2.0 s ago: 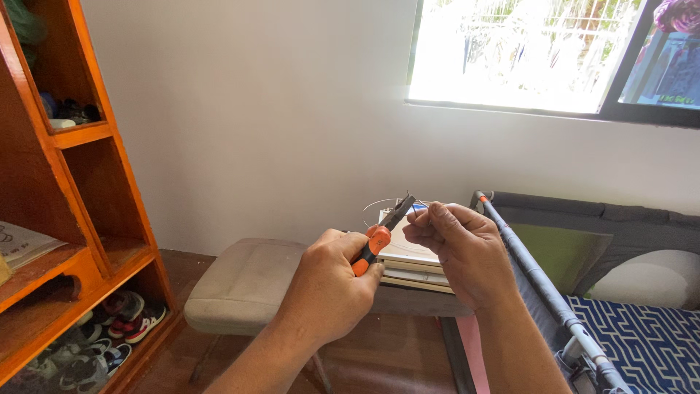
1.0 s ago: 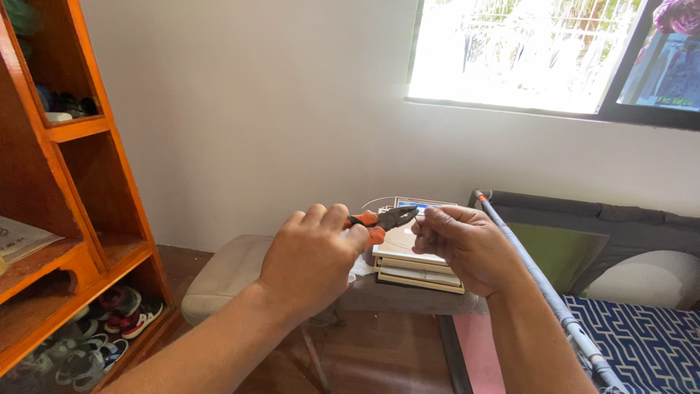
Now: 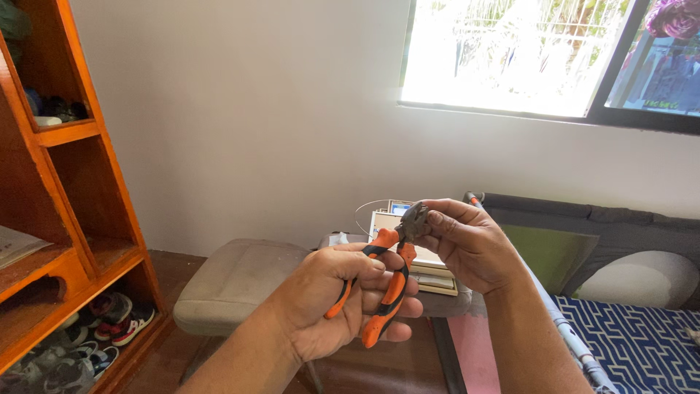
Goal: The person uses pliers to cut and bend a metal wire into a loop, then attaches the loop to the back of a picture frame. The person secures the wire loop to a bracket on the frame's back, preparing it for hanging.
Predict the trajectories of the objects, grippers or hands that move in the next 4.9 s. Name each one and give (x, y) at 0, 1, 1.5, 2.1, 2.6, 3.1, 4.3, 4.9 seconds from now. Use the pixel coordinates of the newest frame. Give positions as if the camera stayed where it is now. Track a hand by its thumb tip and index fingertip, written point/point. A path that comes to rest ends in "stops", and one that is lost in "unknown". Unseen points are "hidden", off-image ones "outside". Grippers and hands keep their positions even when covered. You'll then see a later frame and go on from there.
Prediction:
orange and black pliers: (387, 258) (381, 256) (382, 259) (385, 260) (385, 260) (385, 259) (379, 256) (366, 202)
thin curved metal wire: (422, 209) (423, 214) (425, 214) (426, 209) (428, 210) (427, 210) (425, 214) (402, 204)
left hand: (374, 265)/(399, 262) (369, 270)/(390, 261) (369, 278)/(387, 273) (369, 269)/(390, 266) (373, 272)/(397, 263) (371, 270)/(393, 263) (369, 281)/(391, 272) (386, 205)/(389, 212)
right hand: (437, 212)/(422, 206) (432, 217)/(419, 219) (434, 215)/(422, 220) (443, 209)/(429, 207) (440, 212)/(428, 212) (441, 211)/(426, 212) (434, 217)/(422, 218) (407, 218)/(409, 192)

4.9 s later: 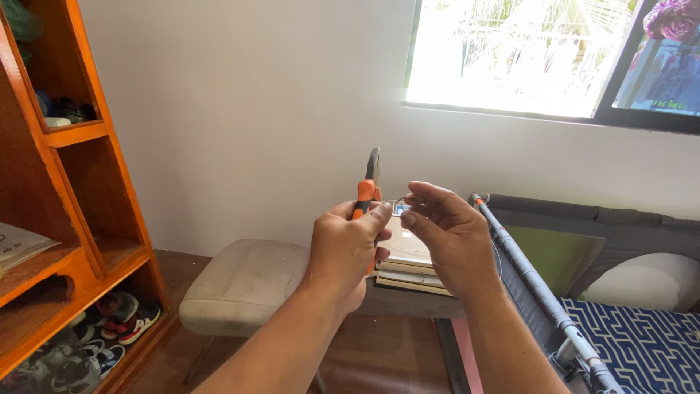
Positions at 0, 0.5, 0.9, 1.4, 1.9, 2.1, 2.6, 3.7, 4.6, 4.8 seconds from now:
orange and black pliers: (366, 200) (374, 190) (372, 192) (376, 187) (378, 190) (378, 188) (379, 185) (396, 229) stops
thin curved metal wire: (402, 201) (398, 207) (408, 195) (397, 196) (397, 198) (396, 198) (399, 197) (431, 194) stops
left hand: (387, 203)/(389, 210) (393, 202)/(394, 211) (390, 206)/(394, 210) (390, 201)/(391, 213) (392, 202)/(392, 214) (389, 202)/(393, 213) (392, 199)/(394, 210) (398, 260)/(412, 244) (395, 263)/(406, 257) (395, 259)/(411, 251)
right hand: (407, 216)/(410, 189) (399, 216)/(398, 203) (415, 197)/(412, 193) (409, 201)/(401, 196) (406, 200)/(397, 201) (406, 199)/(398, 199) (406, 199)/(397, 199) (441, 195)/(433, 189) (433, 203)/(429, 200) (436, 200)/(433, 197)

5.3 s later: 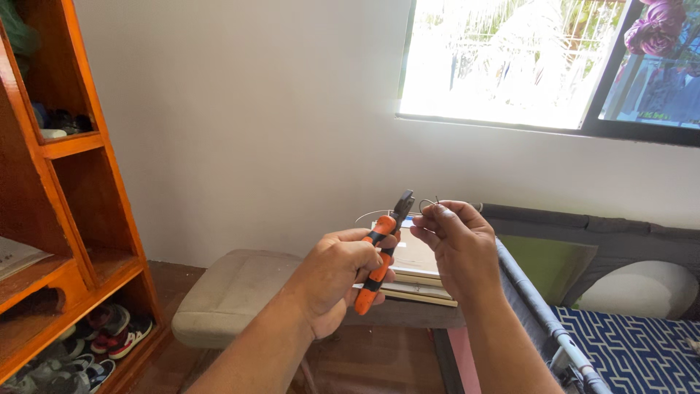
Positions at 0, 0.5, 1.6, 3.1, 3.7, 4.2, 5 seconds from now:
orange and black pliers: (382, 240) (389, 240) (371, 204) (396, 246) (390, 243) (384, 244) (388, 248)
thin curved metal wire: (423, 207) (426, 204) (390, 219) (430, 206) (429, 205) stops
left hand: (377, 258)/(397, 245) (384, 264)/(405, 248) (382, 221)/(389, 224) (380, 269)/(414, 245) (381, 259)/(405, 253) (369, 263)/(389, 260) (371, 271)/(404, 254)
right hand: (442, 205)/(435, 204) (440, 205)/(429, 205) (408, 222)/(394, 215) (436, 207)/(418, 212) (433, 201)/(415, 209) (437, 202)/(417, 215) (447, 193)/(432, 196)

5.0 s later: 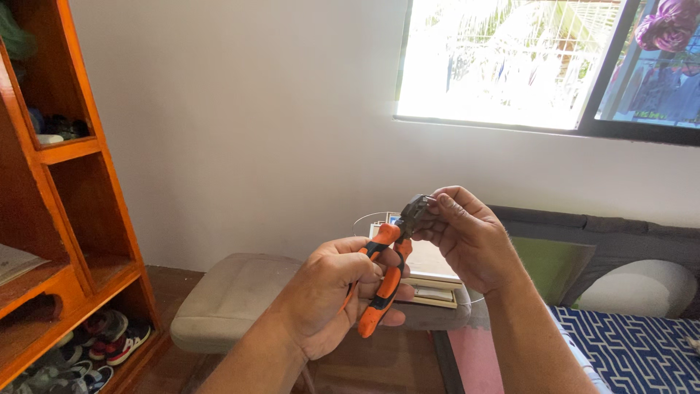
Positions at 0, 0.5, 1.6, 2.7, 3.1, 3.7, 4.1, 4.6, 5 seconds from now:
orange and black pliers: (388, 252) (391, 250) (387, 249) (381, 252) (380, 252) (382, 260) (367, 254) (374, 253) (374, 254)
thin curved metal wire: (429, 202) (426, 205) (421, 207) (421, 212) (418, 207) (418, 209) (422, 211) (414, 212) (409, 209)
left hand: (371, 275)/(404, 258) (378, 273)/(400, 264) (380, 276)/(399, 271) (375, 278)/(393, 269) (369, 273)/(386, 260) (369, 274)/(393, 264) (369, 282)/(384, 275) (371, 286)/(389, 272) (370, 280)/(392, 260)
right hand: (447, 196)/(432, 199) (439, 200)/(423, 201) (435, 202)/(421, 211) (432, 211)/(418, 220) (431, 212)/(421, 209) (427, 207)/(416, 213) (432, 202)/(426, 202) (422, 206)/(415, 204) (430, 203)/(414, 198)

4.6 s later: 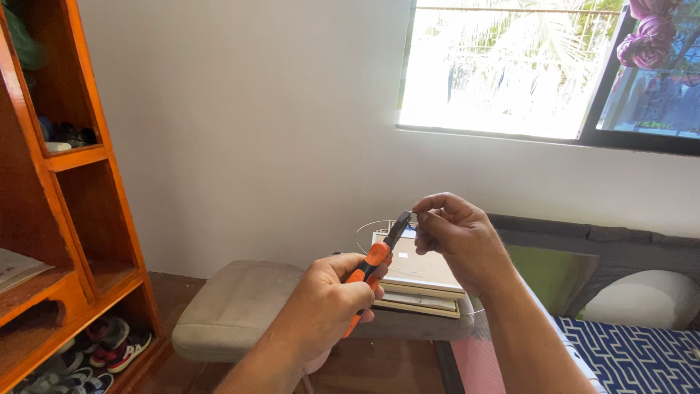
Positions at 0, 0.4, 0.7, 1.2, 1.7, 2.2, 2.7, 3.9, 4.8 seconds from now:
orange and black pliers: (374, 262) (374, 262) (377, 259) (391, 266) (384, 265) (384, 266) (382, 290) (394, 283) (394, 290)
thin curved metal wire: (413, 221) (409, 218) (407, 214) (420, 206) (416, 215) (418, 219) (388, 259) (401, 255) (406, 259)
left hand: (371, 294)/(388, 280) (370, 288)/(391, 268) (369, 284)/(392, 263) (376, 297)/(411, 268) (380, 293)/(403, 267) (383, 297)/(399, 275) (384, 313)/(393, 293) (393, 296)/(403, 285) (392, 304)/(404, 296)
right hand: (422, 215)/(415, 213) (429, 212)/(414, 208) (422, 216)/(413, 205) (429, 212)/(418, 208) (418, 219)/(407, 217) (423, 219)/(410, 224) (419, 249)/(405, 252) (421, 258)/(409, 258) (423, 262)/(419, 267)

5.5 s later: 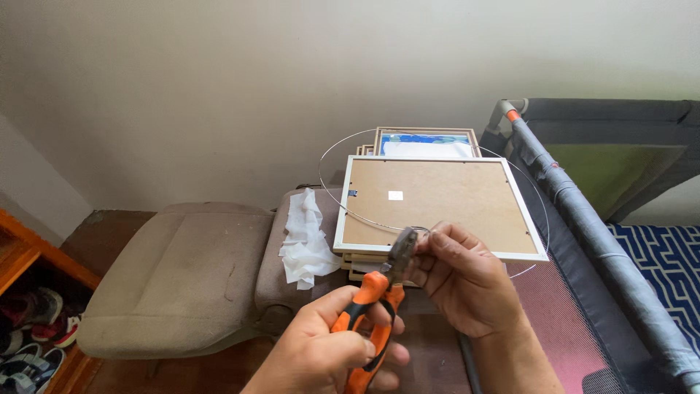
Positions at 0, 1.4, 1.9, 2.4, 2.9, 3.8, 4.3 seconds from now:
orange and black pliers: (376, 302) (395, 305) (393, 301) (400, 309) (397, 311) (388, 307) (387, 304)
thin curved metal wire: (400, 230) (412, 234) stops
left hand: (359, 348)/(391, 301) (388, 351)/(410, 303) (380, 352)/(406, 314) (388, 359)/(416, 326) (378, 357)/(406, 335) (369, 355)/(395, 333) (370, 350)/(397, 328)
right hand: (444, 234)/(431, 246) (456, 237)/(428, 231) (454, 234)/(425, 225) (458, 236)/(429, 226) (456, 246)/(430, 236) (448, 240)/(420, 223) (450, 232)/(417, 216)

